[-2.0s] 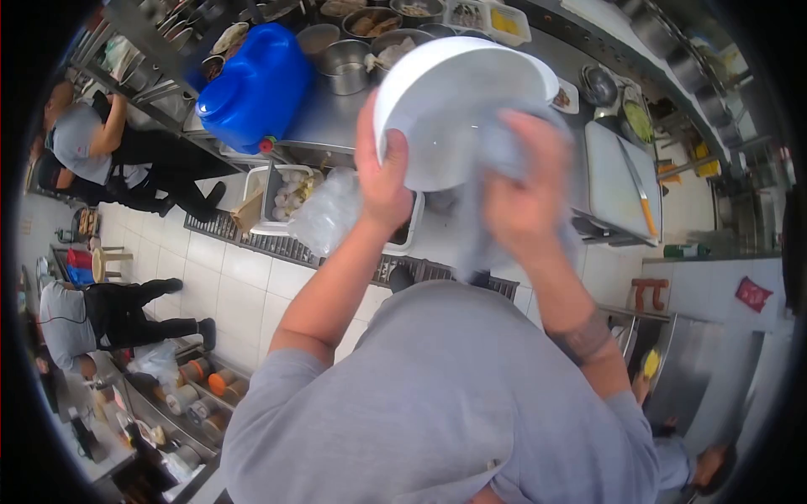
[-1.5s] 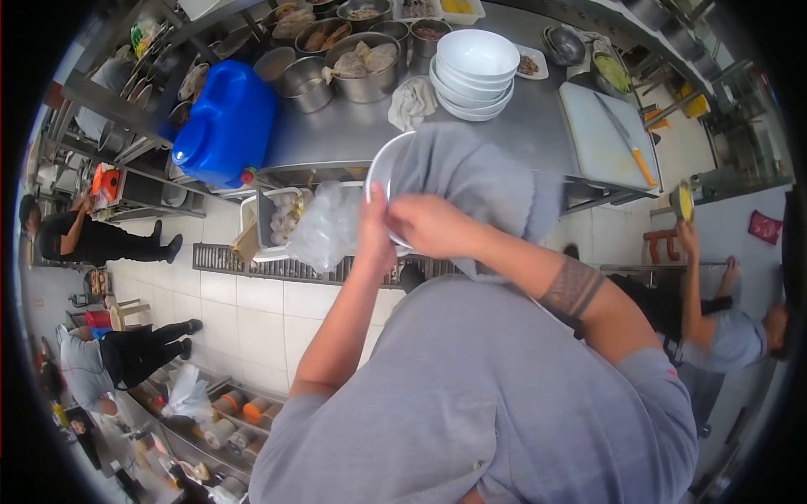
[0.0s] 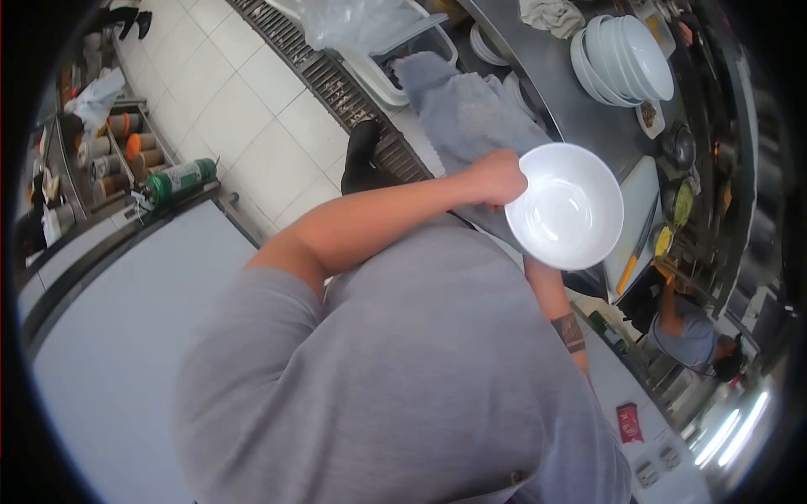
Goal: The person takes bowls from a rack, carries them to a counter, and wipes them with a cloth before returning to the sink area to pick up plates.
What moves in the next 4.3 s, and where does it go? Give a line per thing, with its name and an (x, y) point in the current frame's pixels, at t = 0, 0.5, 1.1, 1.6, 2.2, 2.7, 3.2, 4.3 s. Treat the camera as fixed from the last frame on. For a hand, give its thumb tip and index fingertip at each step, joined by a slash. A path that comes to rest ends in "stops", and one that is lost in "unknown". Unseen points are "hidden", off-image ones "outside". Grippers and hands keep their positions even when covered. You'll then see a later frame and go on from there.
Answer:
gray cloth: (467, 120) (542, 261) (543, 272) (586, 257) (609, 295) (628, 230) (630, 246) (618, 194)
white bowl: (565, 207) (512, 116) hidden hidden hidden hidden hidden hidden
white bowl: (646, 58) (646, 58) (646, 58) (646, 58) (667, 45) (552, 56) (666, 183) (560, 196)
left hand: (517, 183)/(506, 192) (483, 124)/(482, 135) (524, 95)/(520, 99) (673, 122)/(682, 111) (686, 78)/(683, 69) (604, 64)/(589, 52) (661, 247)/(661, 246) (616, 168)/(609, 140)
right hand: (517, 211)/(553, 175) (534, 257)/(558, 245) (535, 267)/(559, 269) (574, 250)/(606, 255) (601, 275)/(628, 287) (624, 205)/(646, 198) (670, 228)/(671, 194) (579, 230)/(582, 211)

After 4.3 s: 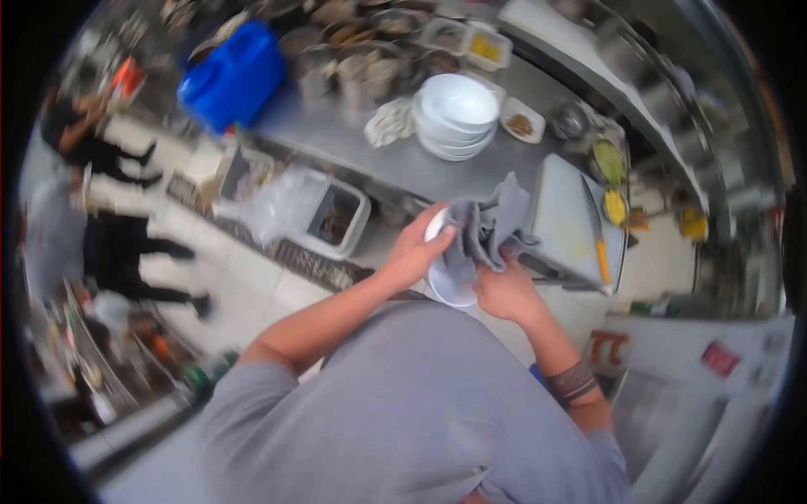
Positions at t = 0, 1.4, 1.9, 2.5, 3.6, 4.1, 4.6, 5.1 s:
gray cloth: (487, 229) (476, 338) (489, 344) (522, 305) (528, 332) (409, 442) (406, 416) (458, 444)
white bowl: (459, 103) (459, 103) (459, 103) (464, 101) (490, 342) (375, 416) (393, 451) (413, 409)
left hand: (448, 223)/(445, 203) (418, 181)/(419, 179) (455, 236)/(450, 237) (473, 116)/(466, 109) (499, 340)/(481, 336) (373, 407)/(386, 400) (372, 438)/(387, 430) (387, 422)/(398, 402)
right hand: (469, 280)/(469, 264) (502, 354)/(501, 357) (518, 351)/(501, 347) (550, 309)/(546, 291) (512, 323)/(510, 301) (393, 441)/(385, 428) (411, 448)/(407, 435) (454, 447)/(458, 431)

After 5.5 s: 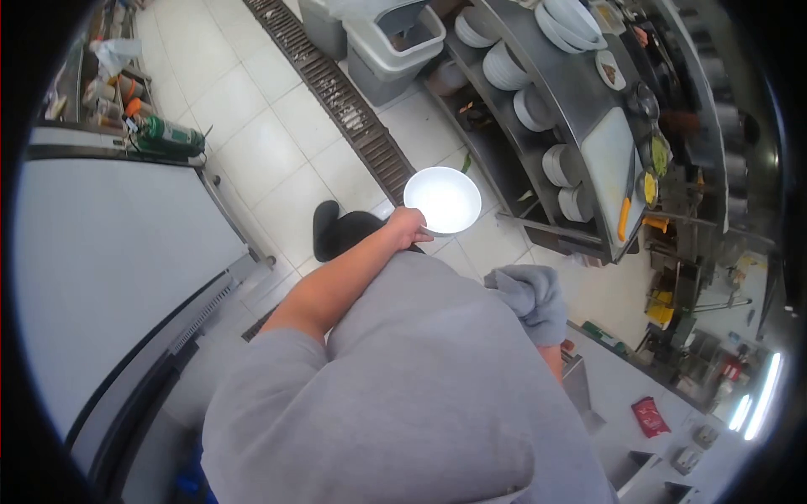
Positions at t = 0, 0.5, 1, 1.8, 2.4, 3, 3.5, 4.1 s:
gray cloth: (530, 299) (554, 258) (555, 168) (488, 241) (533, 289) (584, 197) (566, 121) (540, 205)
white bowl: (443, 200) (449, 113) (490, 53) hidden hidden hidden hidden hidden
white bowl: (574, 15) (574, 15) (574, 15) (574, 15) (576, 16) (619, 5) (632, 144) (475, 219)
left hand: (424, 216)/(422, 209) (435, 123)/(433, 126) (488, 43)/(488, 43) (508, 60)/(504, 58) (574, 27)/(579, 14) (632, 8)/(626, 3) (632, 154)/(632, 146) (475, 159)/(480, 170)
right hand: (511, 294)/(523, 267) (535, 249)/(537, 238) (534, 153)/(540, 147) (483, 255)/(492, 245) (527, 279)/(541, 272) (590, 191)/(598, 189) (608, 167)/(603, 149) (502, 256)/(526, 218)

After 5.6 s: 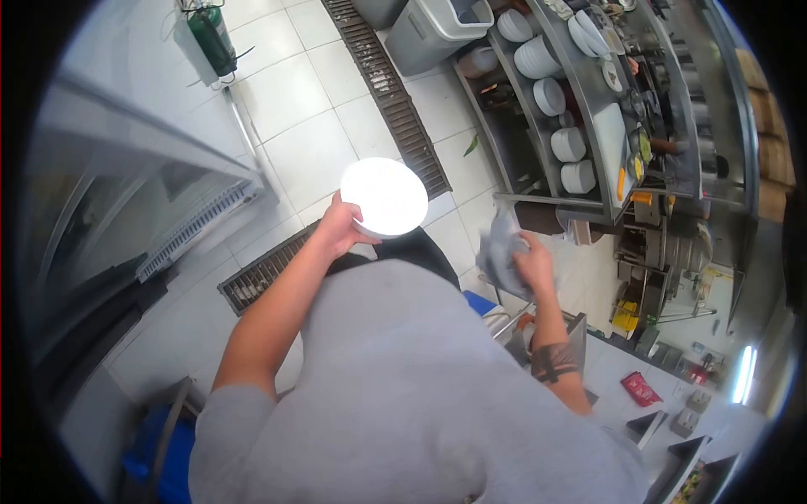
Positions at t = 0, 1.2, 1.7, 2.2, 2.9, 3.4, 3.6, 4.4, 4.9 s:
gray cloth: (503, 255) (506, 144) (465, 146) (500, 127) (549, 103) (555, 116) (554, 111) (549, 92) (519, 80)
white bowl: (383, 198) (525, 147) (480, 144) (533, 125) (596, 91) hidden hidden hidden hidden
left hand: (364, 210)/(363, 184) (463, 156)/(455, 157) (444, 138)/(439, 142) (430, 124)/(425, 129) (450, 138)/(444, 142) (454, 144)/(447, 147) (457, 142)/(451, 145) (456, 136)/(451, 140) (475, 111)/(471, 92)
right hand: (518, 245)/(519, 236) (523, 142)/(515, 147) (486, 136)/(479, 144) (526, 121)/(517, 126) (579, 88)/(574, 89) (586, 107)/(586, 98) (580, 91)/(590, 89) (572, 63)/(572, 66) (536, 84)/(531, 85)

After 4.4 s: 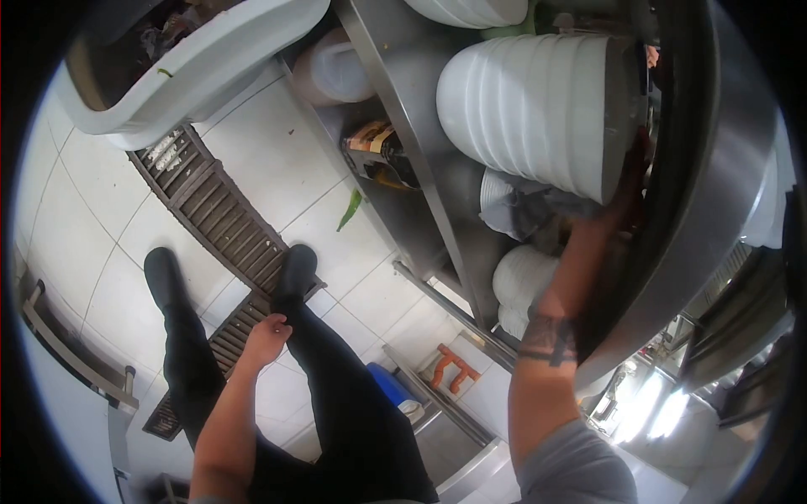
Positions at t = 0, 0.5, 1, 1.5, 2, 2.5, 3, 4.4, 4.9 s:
gray cloth: (530, 208) (393, 495) outside outside hidden hidden hidden hidden hidden
left hand: (288, 326)/(282, 317) (286, 457)/(259, 407) unknown
right hand: (636, 153)/(622, 137) (457, 488)/(443, 473) unknown

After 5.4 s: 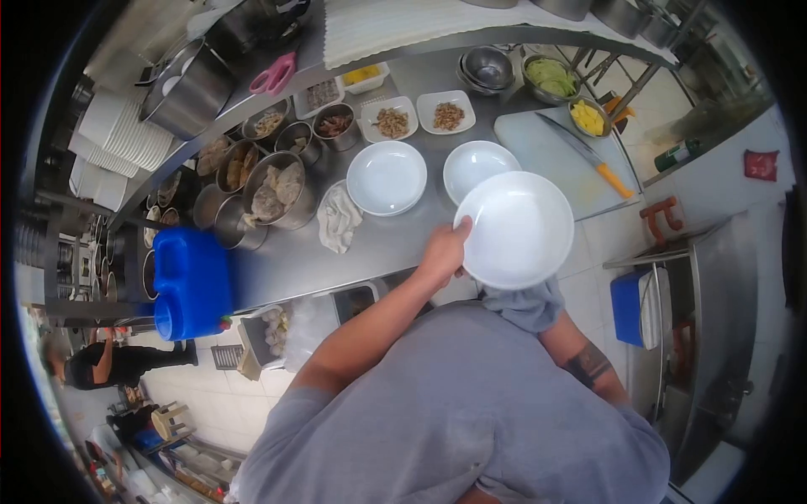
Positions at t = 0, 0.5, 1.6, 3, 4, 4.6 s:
gray cloth: (525, 304) (607, 284) (458, 236) (519, 318) (603, 274) (603, 274)
shallow white plate: (514, 229) (494, 165) (502, 179) hidden hidden hidden
shallow white plate: (386, 176) (386, 176) (390, 206) (492, 189) hidden hidden
shallow white plate: hidden hidden hidden (384, 237) (491, 165) (467, 177)
left hand: (468, 215)/(471, 233) (459, 170)/(440, 170) (357, 209)/(363, 208) (351, 243)/(363, 251) (461, 160)/(458, 179) (447, 203)/(437, 199)
right hand: (504, 270)/(498, 242) (609, 273)/(602, 245) (434, 198)/(447, 168) (522, 257)/(493, 251) (533, 165)/(533, 161) (498, 174)/(484, 155)

